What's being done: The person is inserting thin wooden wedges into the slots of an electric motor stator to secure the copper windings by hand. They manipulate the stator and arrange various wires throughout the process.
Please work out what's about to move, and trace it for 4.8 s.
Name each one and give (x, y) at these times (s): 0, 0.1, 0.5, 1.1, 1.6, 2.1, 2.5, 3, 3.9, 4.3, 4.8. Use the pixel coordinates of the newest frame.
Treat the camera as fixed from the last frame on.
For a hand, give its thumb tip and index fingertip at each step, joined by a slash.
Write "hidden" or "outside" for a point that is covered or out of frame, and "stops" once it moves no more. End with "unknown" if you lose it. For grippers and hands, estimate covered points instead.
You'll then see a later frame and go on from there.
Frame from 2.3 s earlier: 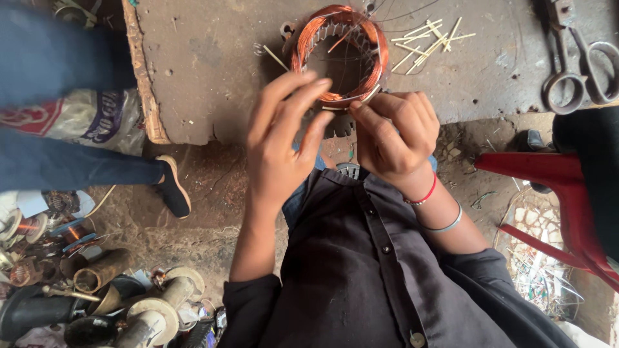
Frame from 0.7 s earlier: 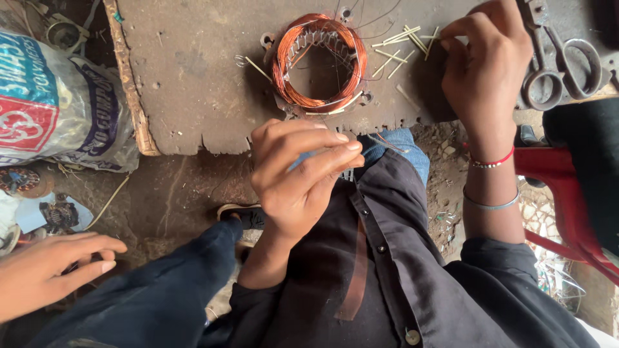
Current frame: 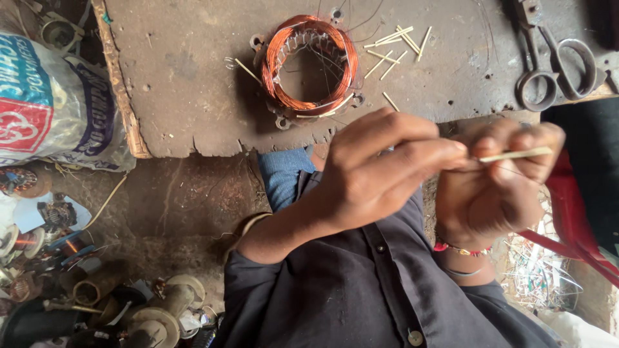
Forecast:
thin pale wedge stick: (516, 155) (537, 169) (587, 215) (549, 197) (461, 177) (433, 177) (413, 188) (405, 182) (390, 172) (338, 162) (333, 142)
left hand: (456, 163)/(460, 146) (470, 173)/(481, 158) (497, 196)/(530, 181) (484, 200)/(503, 185) (415, 167)/(435, 148) (394, 160)/(398, 153) (386, 177)/(383, 165) (365, 191)/(360, 186) (357, 163)/(362, 153) (368, 189)/(371, 184) (317, 173)/(293, 169)
right hand: (507, 163)/(522, 148) (531, 175)/(541, 160) (602, 230)/(587, 200) (545, 197)/(539, 183) (461, 180)/(458, 164) (417, 173)/(428, 158) (435, 200)/(437, 171) (443, 180)/(446, 176) (440, 189)/(446, 173) (402, 255)/(426, 241) unknown

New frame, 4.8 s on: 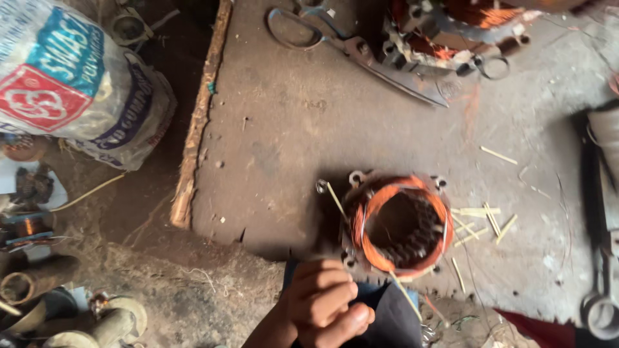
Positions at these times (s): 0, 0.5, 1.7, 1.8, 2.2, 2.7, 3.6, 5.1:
copper-wound motor stator: (400, 226) (400, 226) (400, 226) (400, 226) (400, 226) (391, 211) (393, 204) (393, 193)
thin pale wedge stick: (406, 295) (378, 255) hidden hidden (416, 261) hidden hidden hidden
left hand: (376, 314)/(361, 314) (401, 308)/(415, 313) (383, 251)/(385, 245) (380, 245)/(383, 239) (399, 267)/(399, 258) (434, 282)/(433, 273) (429, 278)/(436, 276) (414, 269)/(422, 267)

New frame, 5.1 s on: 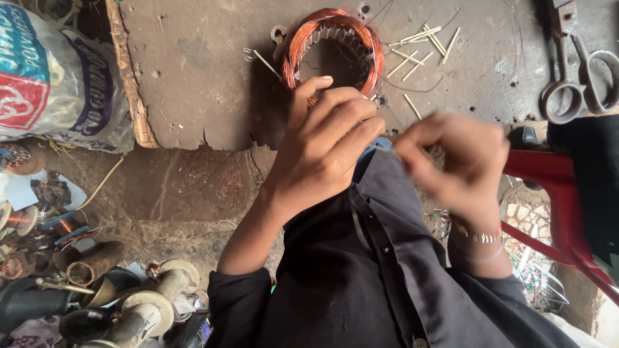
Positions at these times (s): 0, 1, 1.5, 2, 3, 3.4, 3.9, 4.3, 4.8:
left hand: (370, 130)/(376, 122) (374, 132)/(375, 123) (374, 134)/(373, 125) (372, 136)/(379, 114) (380, 144)/(382, 132) (374, 141)/(381, 128) (381, 140)/(382, 132) stops
right hand: (397, 141)/(402, 143) (397, 152)/(396, 147) (391, 150)/(394, 147) (488, 149)/(508, 130) (425, 125)/(419, 118) (388, 177)/(384, 166) (394, 168)/(386, 160) (510, 173)/(500, 149) (406, 138)/(401, 136)

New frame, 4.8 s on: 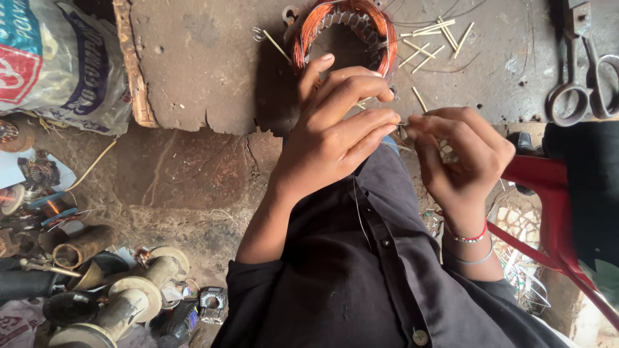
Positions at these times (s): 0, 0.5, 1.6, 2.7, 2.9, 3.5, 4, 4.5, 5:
thin pale wedge stick: (361, 106) (363, 113) (366, 114) (366, 113) (368, 114) (373, 117) (370, 98) (356, 79) (364, 78)
left hand: (393, 127)/(393, 118) (392, 135)/(393, 124) (389, 141)/(394, 137) (388, 140)/(393, 133) (380, 145)/(388, 107) (363, 115)/(367, 103) (357, 101)/(360, 87) (347, 88)/(347, 71) (349, 89)/(343, 69)
right hand: (413, 129)/(409, 127) (420, 141)/(419, 140) (399, 155)/(407, 152) (422, 149)/(428, 143) (517, 42)/(566, 7) (397, 119)/(399, 126) (432, 97)/(409, 110) (386, 85)/(412, 63) (411, 92)/(433, 70)

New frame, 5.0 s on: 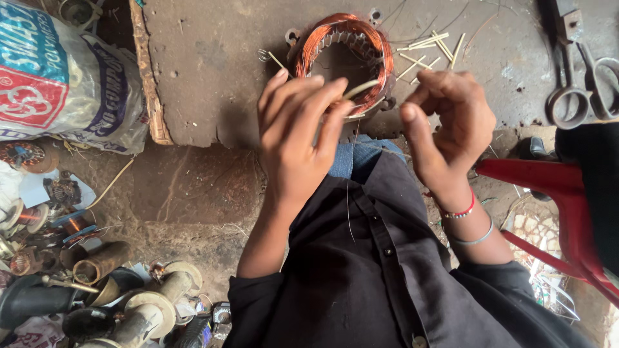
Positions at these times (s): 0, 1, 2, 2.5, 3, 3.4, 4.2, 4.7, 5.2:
thin pale wedge stick: (360, 89) (361, 102) (347, 106) (358, 102) (370, 99) (370, 96) (367, 99) (361, 104) (361, 104)
left hand: (346, 99)/(339, 81) (329, 110)/(343, 100) (320, 105)/(326, 102) (342, 122)/(346, 106) (344, 121)/(353, 100) (346, 123)/(352, 99) (344, 121)/(352, 98) (362, 155)/(375, 148) (352, 181)/(350, 180)
right hand: (406, 100)/(426, 78) (389, 92)/(383, 90) (378, 102)/(372, 100) (374, 105)/(372, 103) (395, 83)/(393, 80) (403, 86)/(382, 74) (395, 105)/(399, 89) (432, 114)/(444, 112) (435, 114)/(449, 112)

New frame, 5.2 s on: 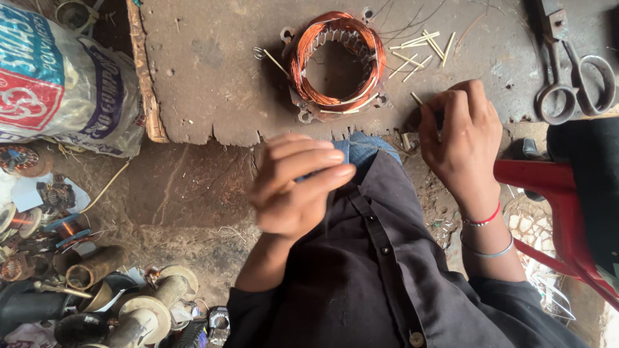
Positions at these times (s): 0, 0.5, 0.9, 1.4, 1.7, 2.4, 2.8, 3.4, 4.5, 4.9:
thin pale wedge stick: (418, 100) (436, 131) (457, 167) (451, 162) (441, 156) (551, 247) (508, 203) hidden hidden hidden
left hand: (347, 172)/(344, 171) (397, 168)/(400, 154) (402, 171)/(405, 158) (405, 170)/(407, 150) (394, 171)/(401, 154) (546, 255)/(533, 241) (462, 184)/(485, 185) (372, 126)/(376, 120) (315, 145)/(286, 122) (361, 130)/(349, 118)
right hand: (428, 111)/(441, 109) (473, 161)/(470, 156) (459, 172)/(459, 166) (440, 166)/(446, 158) (429, 163)/(430, 156) (535, 254)/(530, 237) (491, 192)/(496, 182) (458, 234)/(456, 216) (397, 110)/(400, 103) (442, 75)/(449, 59)

